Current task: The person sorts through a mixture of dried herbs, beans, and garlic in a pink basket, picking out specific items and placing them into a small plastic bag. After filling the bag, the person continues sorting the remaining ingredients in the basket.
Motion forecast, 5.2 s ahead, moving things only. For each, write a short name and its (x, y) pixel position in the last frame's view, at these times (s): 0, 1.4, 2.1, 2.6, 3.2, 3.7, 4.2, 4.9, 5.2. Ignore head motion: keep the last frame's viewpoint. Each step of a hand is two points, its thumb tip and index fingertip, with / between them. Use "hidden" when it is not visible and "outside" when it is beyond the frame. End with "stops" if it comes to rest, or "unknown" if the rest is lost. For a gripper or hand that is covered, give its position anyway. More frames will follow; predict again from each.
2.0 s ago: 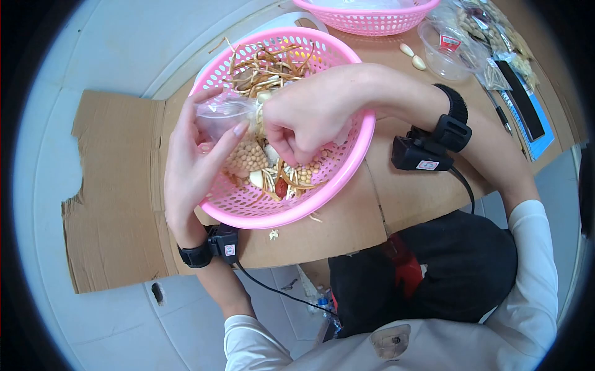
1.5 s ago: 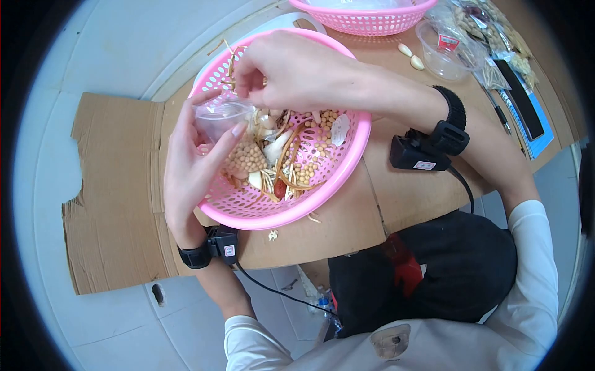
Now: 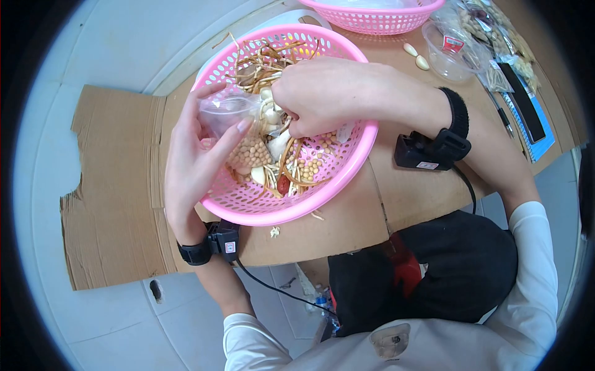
left hand: (246, 122)/(225, 85) (247, 123)/(225, 85) (247, 124)/(224, 85) (244, 117)/(224, 84) (239, 112)/(221, 88) (242, 113)/(223, 87) (242, 113)/(223, 88) (237, 113)/(220, 88) (240, 121)/(217, 88)
right hand: (307, 122)/(310, 112) (319, 159)/(323, 156) (229, 105)/(239, 96) (226, 82)/(232, 82) (303, 150)/(319, 144) (325, 166)/(322, 158) (325, 162)/(323, 156) (222, 72)/(228, 69) (227, 110)/(222, 107)

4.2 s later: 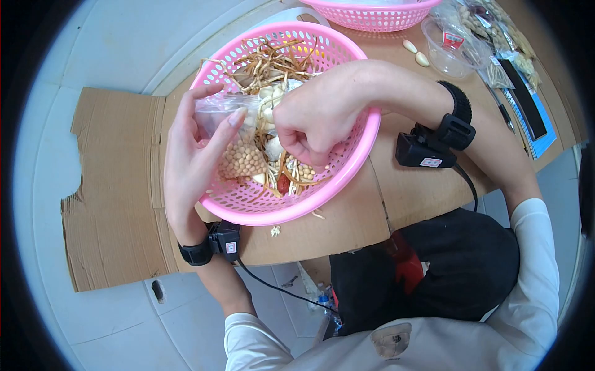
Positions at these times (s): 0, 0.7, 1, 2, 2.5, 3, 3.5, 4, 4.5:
left hand: (241, 112)/(221, 87) (235, 112)/(218, 87) (239, 121)/(215, 87) (234, 114)/(209, 99) (235, 115)/(215, 93) unknown
right hand: (325, 160)/(323, 154) (219, 71)/(225, 68) (225, 109)/(220, 106) (291, 115)/(304, 100) (307, 166)/(317, 159) (295, 153)/(296, 152) (219, 93)/(217, 81) (230, 116)/(225, 107) (284, 132)/(303, 126)

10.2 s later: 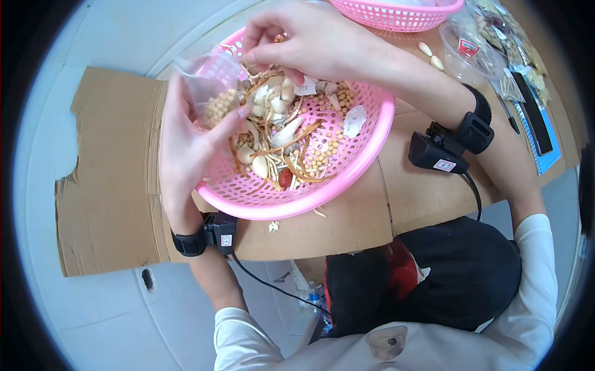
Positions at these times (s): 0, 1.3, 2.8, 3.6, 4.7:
small clear zip bag of soybeans: (214, 90) (227, 96) (220, 92) (227, 93) (210, 85)
left hand: (247, 108)/(212, 66) (253, 113)/(229, 78) (246, 101)/(221, 81) (251, 108)/(225, 76) (234, 91)/(210, 73)
right hand: (261, 70)/(269, 73) (261, 52)/(276, 58) (313, 137)/(307, 141) (247, 25)/(247, 38) (287, 149)/(319, 152)

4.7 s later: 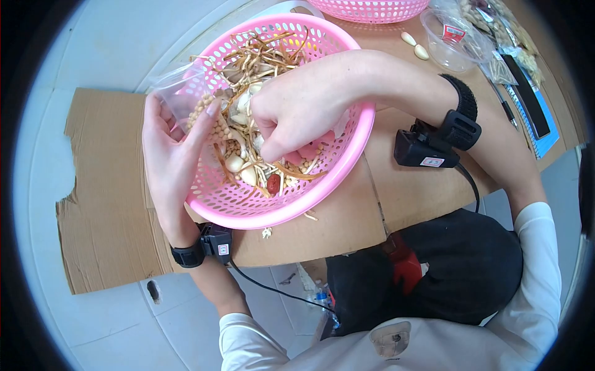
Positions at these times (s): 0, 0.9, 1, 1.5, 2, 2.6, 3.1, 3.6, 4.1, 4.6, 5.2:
small clear zip bag of soybeans: (191, 99) (196, 102) (195, 102) (197, 102) (216, 107) (223, 114) (191, 98) (195, 99) (198, 100) (187, 98) (185, 96)
curved brown dried herb strand: (297, 174) (297, 174) (297, 174) (297, 174) (297, 174) (297, 174) (297, 174) (297, 174) (293, 178) (244, 147) (248, 108)
left hand: (214, 103)/(191, 87) (220, 107)/(194, 86) (221, 108)/(195, 87) (220, 109)/(196, 86) (236, 125)/(209, 84) (241, 134)/(216, 84) (213, 103)/(188, 83) (217, 104)/(193, 86) (221, 107)/(196, 92) (213, 100)/(187, 88) (210, 99)/(184, 85)
right hand: (270, 157)/(304, 155) (320, 156)/(320, 150) (316, 157)/(318, 152) (285, 137)/(282, 137) (196, 69)/(202, 72) (195, 77)/(207, 79) (217, 123)/(271, 146) (265, 166)/(316, 154) (320, 170)/(320, 166) (266, 149)/(267, 143) (263, 128)/(270, 118)

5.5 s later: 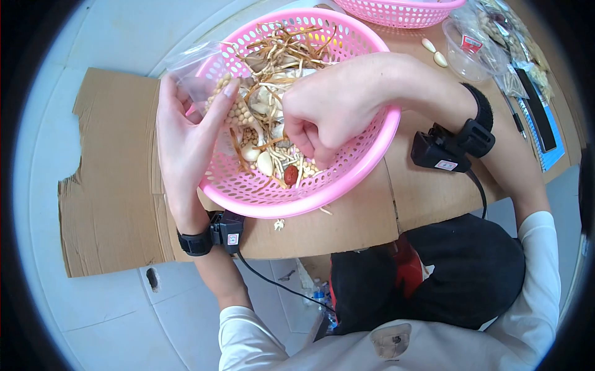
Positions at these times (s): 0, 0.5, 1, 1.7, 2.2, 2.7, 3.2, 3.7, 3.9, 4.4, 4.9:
small clear zip bag of soybeans: (208, 81) (209, 81) (208, 80) (238, 93) (220, 87) (223, 92) (223, 91) (224, 92) (224, 90) (222, 82) (216, 99)
left hand: (235, 84)/(208, 70) (237, 85)/(209, 72) (237, 87)/(210, 71) (259, 111)/(231, 66) (241, 94)/(214, 73) (240, 100)/(213, 72) (244, 99)/(219, 75) (242, 98)/(217, 82) (244, 98)/(219, 85) (236, 99)/(203, 76) (243, 122)/(207, 74)
right hand: (329, 150)/(328, 150) (339, 155)/(339, 153) (289, 104)/(289, 101) (227, 41)/(223, 52) (302, 145)/(322, 139) (313, 142)/(326, 134) (331, 148)/(335, 150) (331, 148)/(336, 146) (325, 148)/(327, 146) (249, 70)/(259, 65) (190, 71)/(199, 58)

